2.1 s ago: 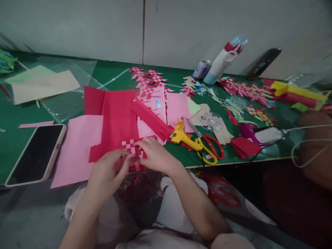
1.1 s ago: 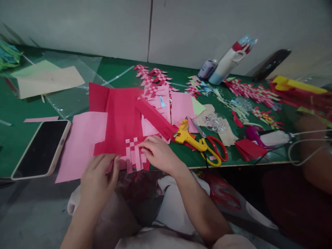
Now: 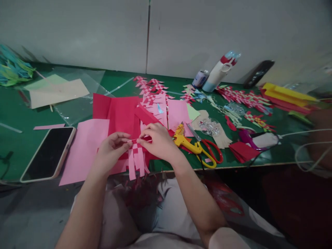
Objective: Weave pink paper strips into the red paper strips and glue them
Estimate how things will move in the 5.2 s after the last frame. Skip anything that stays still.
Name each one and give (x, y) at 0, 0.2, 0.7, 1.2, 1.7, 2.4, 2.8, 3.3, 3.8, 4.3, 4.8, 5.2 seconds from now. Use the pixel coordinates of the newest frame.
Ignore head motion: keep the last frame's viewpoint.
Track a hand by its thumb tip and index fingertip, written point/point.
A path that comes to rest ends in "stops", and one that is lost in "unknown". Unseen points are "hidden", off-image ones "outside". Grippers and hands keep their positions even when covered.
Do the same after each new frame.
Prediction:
red and pink woven paper strips: (136, 151) (138, 147) (139, 146) (139, 145) (134, 153) (120, 143) (119, 144) (118, 143) (118, 142) (121, 145) (122, 146) (124, 146)
left hand: (132, 142)/(128, 137) (133, 148)/(133, 149) (138, 160)/(135, 158) (139, 159)/(135, 160) (136, 148)/(134, 147) (116, 139)/(113, 150) (121, 144)/(117, 147) (121, 142)/(120, 141) (121, 142)/(120, 143) (125, 144)/(123, 144) (125, 145)/(123, 144) (126, 146)/(124, 147)
right hand: (138, 139)/(140, 139) (142, 135)/(144, 138) (143, 133)/(146, 137) (144, 132)/(146, 137) (134, 141)/(135, 143) (122, 147)/(128, 146) (123, 144)/(126, 143) (125, 148)/(126, 148) (126, 149)/(124, 152) (126, 144)/(128, 145) (129, 143)/(133, 140) (138, 135)/(136, 139)

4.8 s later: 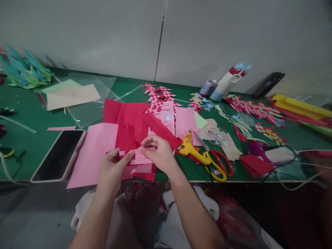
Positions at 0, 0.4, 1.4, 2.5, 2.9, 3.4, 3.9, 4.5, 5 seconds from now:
red and pink woven paper strips: (131, 152) (133, 152) (134, 154) (134, 158) (134, 155) (136, 152) (137, 147) stops
left hand: (135, 151)/(131, 150) (135, 152)/(132, 153) (132, 152)/(130, 153) (127, 145)/(128, 153) (134, 153)/(130, 150) (128, 151)/(129, 147) (133, 150)/(130, 147) stops
right hand: (138, 149)/(142, 146) (148, 141)/(145, 145) (152, 140)/(147, 147) (138, 158)/(139, 161) (139, 154)/(139, 155) (153, 134)/(150, 136) (149, 141)/(153, 131) (156, 136)/(158, 126) (155, 135)/(158, 125)

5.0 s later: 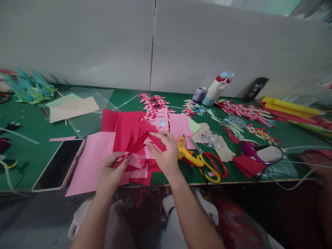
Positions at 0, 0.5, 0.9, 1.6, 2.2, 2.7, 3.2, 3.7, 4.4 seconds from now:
red and pink woven paper strips: (133, 153) (133, 155) (132, 155) (130, 154) (134, 160) (134, 163) (134, 162) (135, 160) (137, 161)
left hand: (130, 157)/(127, 155) (130, 156)/(127, 154) (127, 154)/(126, 153) (123, 153)/(124, 154) (131, 155)/(128, 150) (134, 183)/(135, 172) (137, 181)/(138, 171) (138, 176)/(139, 166) (133, 172)/(135, 164)
right hand: (148, 141)/(150, 132) (147, 143)/(150, 141) (140, 154)/(139, 155) (134, 168)/(129, 164) (152, 154)/(154, 158) (152, 155)/(155, 161) (152, 153)/(153, 149) (154, 153)/(153, 150) (165, 140)/(166, 148)

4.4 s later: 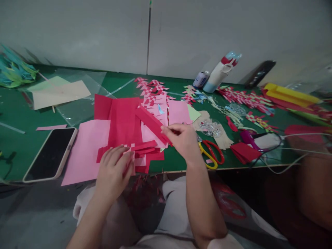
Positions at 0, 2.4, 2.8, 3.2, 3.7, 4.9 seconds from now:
yellow hot glue gun: hidden (183, 141) (183, 140) (192, 135) (188, 149) (148, 148)
right hand: (164, 127)/(165, 136) (186, 143)/(190, 137) (183, 145)/(188, 140) (193, 144)/(193, 137) (192, 157)/(182, 156) (154, 150)/(155, 160)

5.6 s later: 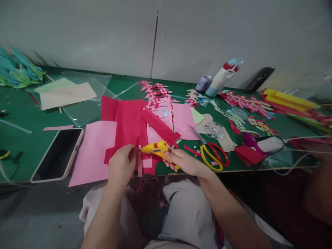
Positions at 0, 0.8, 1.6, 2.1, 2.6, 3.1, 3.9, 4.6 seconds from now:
yellow hot glue gun: (157, 149) (156, 150) (163, 148) (175, 140) (179, 140) (179, 138) (189, 141) (192, 143)
left hand: (135, 149)/(136, 149) (135, 149)/(136, 149) (136, 150)/(136, 149) (138, 156)/(139, 151) (139, 158)/(140, 149) stops
right hand: (162, 151)/(166, 162) (162, 153)/(165, 164) (170, 151)/(168, 161) (181, 145)/(178, 152) (183, 145)/(179, 152) (183, 144)/(180, 150) (191, 146)/(192, 140) (172, 146)/(172, 139)

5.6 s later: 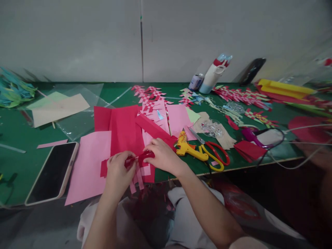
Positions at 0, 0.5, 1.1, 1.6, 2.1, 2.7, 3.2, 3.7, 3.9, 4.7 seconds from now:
red and pink woven paper strips: (137, 163) (135, 166) (136, 168) (135, 168) (136, 168) (136, 169) (136, 168) (132, 165) (131, 159) (140, 173)
left hand: (134, 160)/(135, 158) (137, 161)/(132, 157) (138, 163)/(133, 158) (137, 163)/(132, 159) (138, 163)/(133, 158) (140, 165)/(135, 159) (138, 164)/(134, 158) (131, 161)/(125, 155) (128, 156)/(122, 149) (135, 177)/(138, 169)
right hand: (144, 161)/(144, 153) (148, 154)/(151, 156) (142, 165)/(144, 160) (152, 142)/(153, 145) (174, 126)/(173, 129) (145, 156)/(146, 158) (160, 146)/(166, 155) (154, 205)/(156, 203) (157, 202)/(159, 197) (162, 197)/(151, 184)

